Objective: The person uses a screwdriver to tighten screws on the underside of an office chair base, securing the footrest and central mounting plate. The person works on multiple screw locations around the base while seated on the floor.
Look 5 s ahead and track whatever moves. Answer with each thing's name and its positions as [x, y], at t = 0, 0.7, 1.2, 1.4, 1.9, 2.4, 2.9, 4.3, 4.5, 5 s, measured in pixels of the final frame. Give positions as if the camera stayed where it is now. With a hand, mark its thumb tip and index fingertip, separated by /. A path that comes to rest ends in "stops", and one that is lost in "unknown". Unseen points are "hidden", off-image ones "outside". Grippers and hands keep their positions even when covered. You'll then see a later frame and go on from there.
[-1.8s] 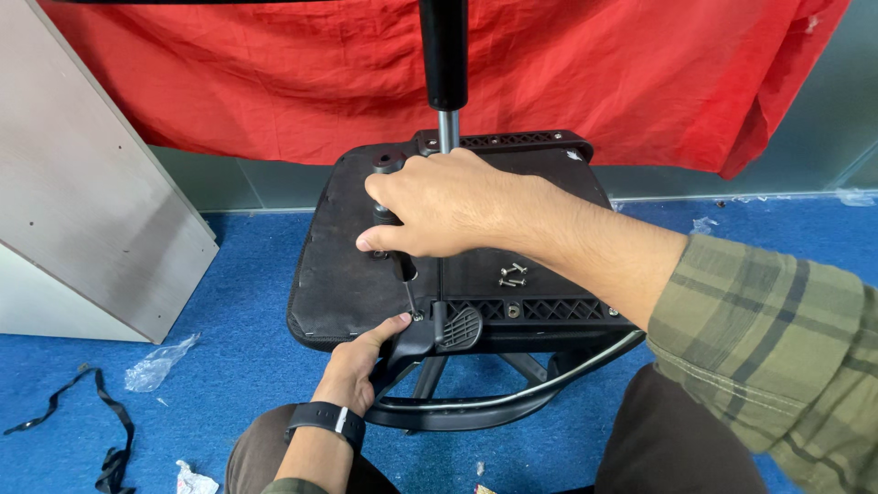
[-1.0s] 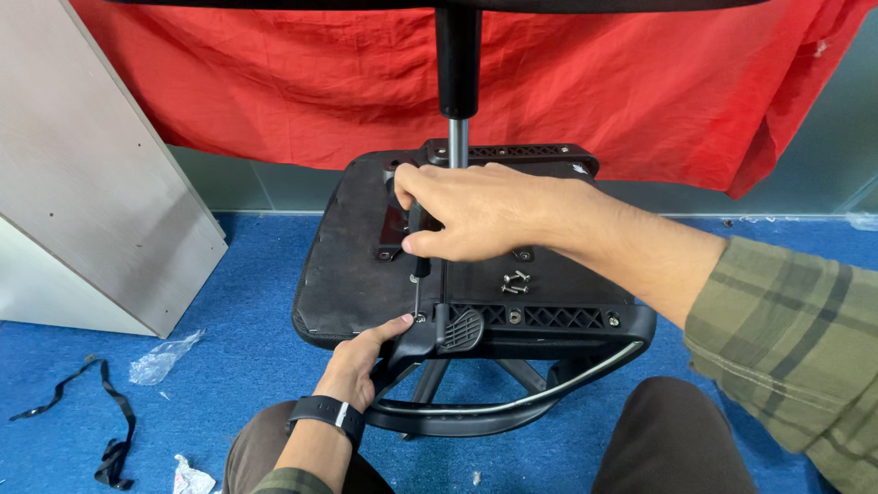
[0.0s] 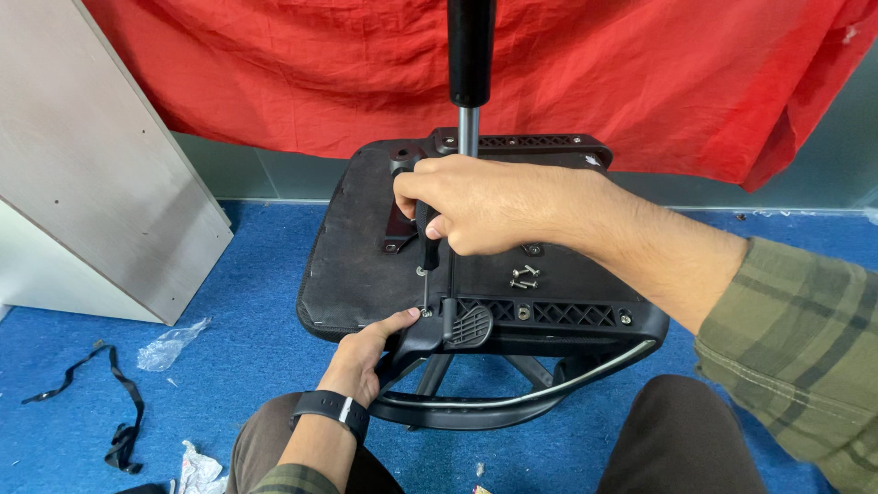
left hand: [413, 312]/[397, 338] [415, 311]/[412, 322] [413, 309]/[406, 329] [412, 310]/[407, 328] [403, 307]/[395, 324] [405, 308]/[400, 324] [404, 309]/[398, 325] [405, 308]/[402, 326] stops
right hand: [438, 238]/[422, 225] [392, 238]/[423, 209] [407, 248]/[420, 217] [395, 237]/[430, 200] [404, 246]/[397, 221] [395, 244]/[427, 218] [391, 248]/[428, 214] [409, 232]/[421, 204] [404, 230]/[432, 200] [402, 256]/[423, 228]

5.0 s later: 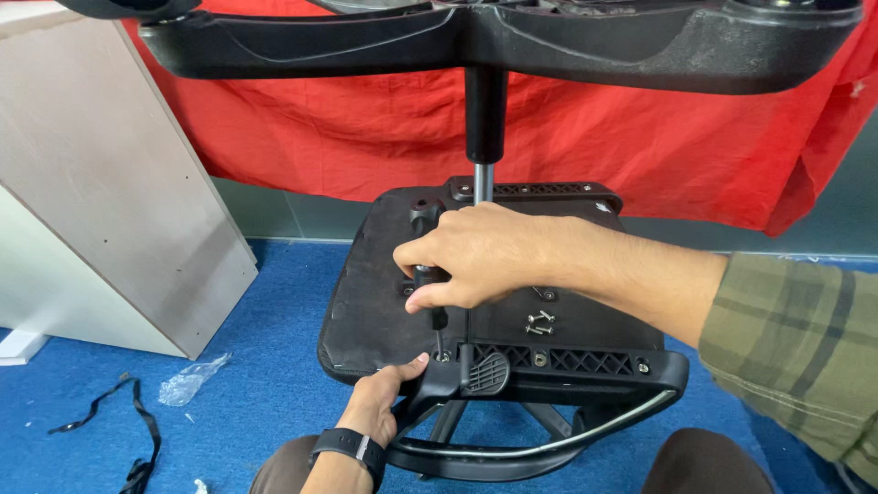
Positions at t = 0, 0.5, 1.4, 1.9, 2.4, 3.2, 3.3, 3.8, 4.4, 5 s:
right hand: [418, 311]/[438, 282] [420, 305]/[434, 275] [417, 290]/[427, 264] [419, 293]/[414, 257] [418, 295]/[411, 267] [414, 288]/[445, 262] [414, 280]/[447, 254] [415, 286]/[442, 266] [407, 276]/[443, 264] [447, 288]/[437, 259]

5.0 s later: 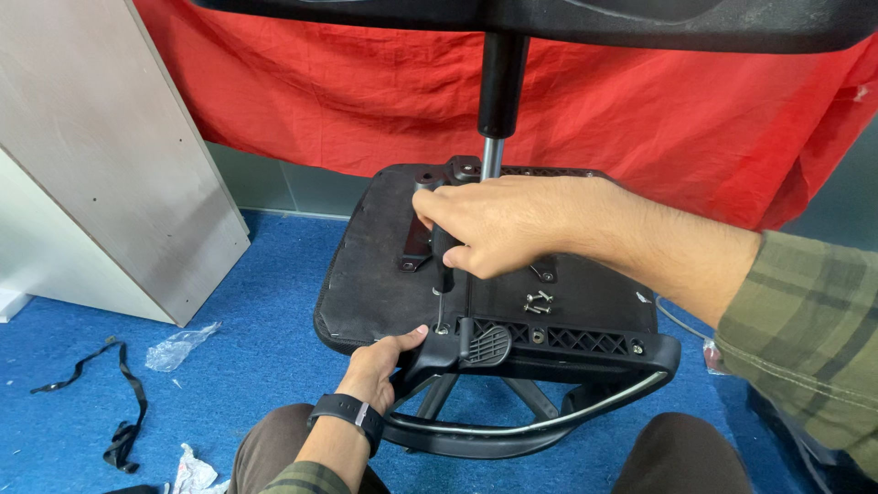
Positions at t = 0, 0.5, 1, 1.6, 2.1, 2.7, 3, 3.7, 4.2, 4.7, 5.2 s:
black-handled screwdriver: [443, 272] [444, 282] [442, 279] [474, 250] [616, 249] [661, 251] [643, 261] [590, 295] [563, 310] [598, 253] [614, 233]
left hand: [420, 330]/[405, 353] [421, 328]/[418, 346] [420, 328]/[414, 346] [417, 325]/[412, 345] [399, 336]/[402, 345] [378, 331]/[390, 340] [392, 335]/[370, 348] [389, 285]/[376, 285] [534, 336]/[508, 333] [571, 374]/[529, 358] [560, 387]/[522, 371]
right hand: [456, 261]/[446, 232] [426, 273]/[468, 235] [442, 273]/[442, 238] [472, 222]/[496, 225] [639, 247]/[623, 252] [638, 279]/[658, 281] [624, 285]/[637, 260] [596, 322]/[626, 336] [561, 345]/[597, 356] [596, 272]/[612, 278] [615, 254]/[620, 223]

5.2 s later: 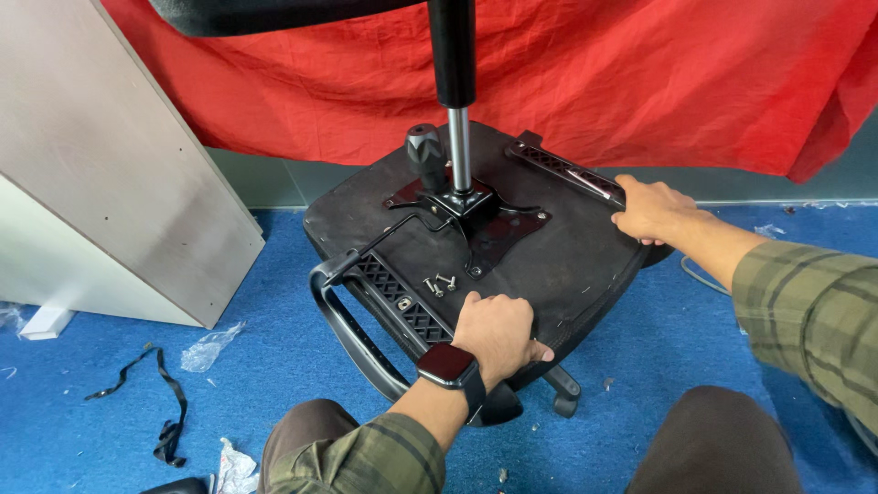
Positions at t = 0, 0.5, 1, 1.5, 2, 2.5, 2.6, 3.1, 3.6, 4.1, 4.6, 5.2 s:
black-handled screwdriver: [612, 196] [626, 222] [619, 282] [619, 327] [632, 339] [570, 275] [569, 269] [565, 267] [558, 246] [555, 250] [549, 244] [550, 236]
black office chair: [469, 239] [461, 244] [449, 257] [454, 272] stops
left hand: [551, 362]/[513, 348] [480, 382]/[470, 333] [492, 308]/[480, 303] [496, 312]/[490, 296] [507, 322]/[506, 293] [510, 322]/[510, 295] [512, 321]/[510, 294] [515, 323]/[512, 299] [516, 326]/[506, 294] stops
right hand: [613, 218]/[619, 185] [617, 257]/[639, 247] [593, 317]/[639, 299] [586, 360]/[645, 345] [617, 369]/[645, 344] [580, 285]/[582, 260] [579, 279]/[579, 256] [581, 274]/[583, 253] [558, 248]/[579, 209] [552, 236]/[579, 217] [539, 219]/[575, 185] [553, 239]/[550, 199]

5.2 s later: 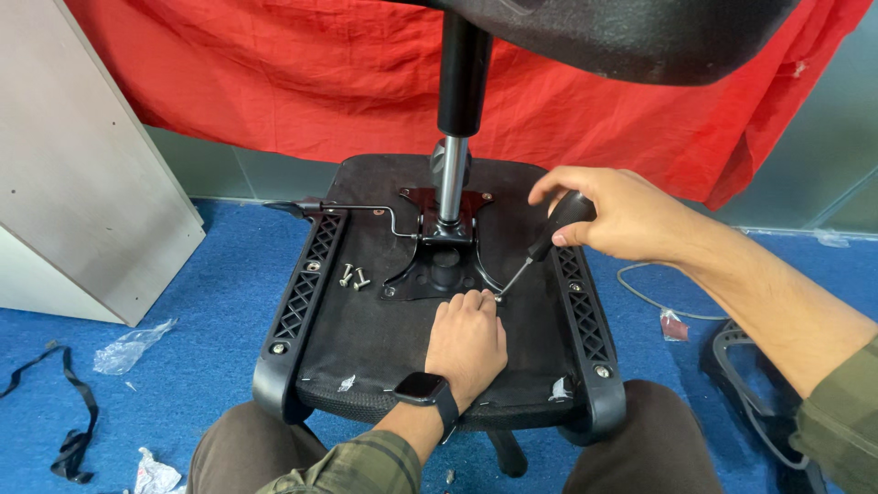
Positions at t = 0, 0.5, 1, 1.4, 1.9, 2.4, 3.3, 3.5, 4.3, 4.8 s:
right hand: [548, 243]/[545, 206] [556, 242]/[544, 208] [536, 230]/[534, 198] [536, 235]/[538, 211] [529, 239]/[524, 208] [534, 237]/[537, 203] [526, 238]/[522, 204] [544, 214]/[577, 197] [533, 218]/[557, 200] [536, 231]/[536, 210]

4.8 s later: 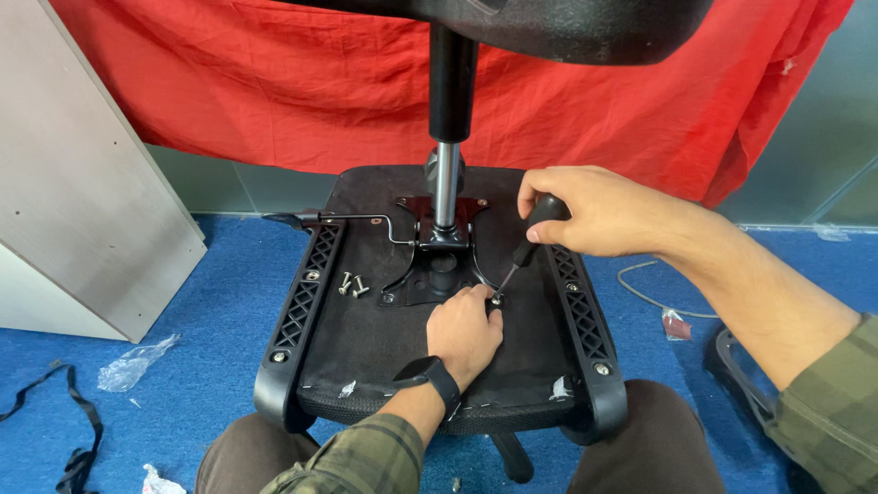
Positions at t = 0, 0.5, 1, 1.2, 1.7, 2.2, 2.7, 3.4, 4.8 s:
black-handled screwdriver: [528, 246] [536, 247] [533, 243] [536, 244] [532, 241] [536, 242] [432, 300] [546, 234] [534, 291]
right hand: [529, 236]/[529, 215] [527, 225]/[549, 211] [528, 228]/[544, 207] [536, 238]/[540, 198] [523, 216]/[538, 197] [531, 211]/[550, 209] [464, 313]/[440, 263] [514, 253]/[527, 246] [508, 290]/[513, 299]

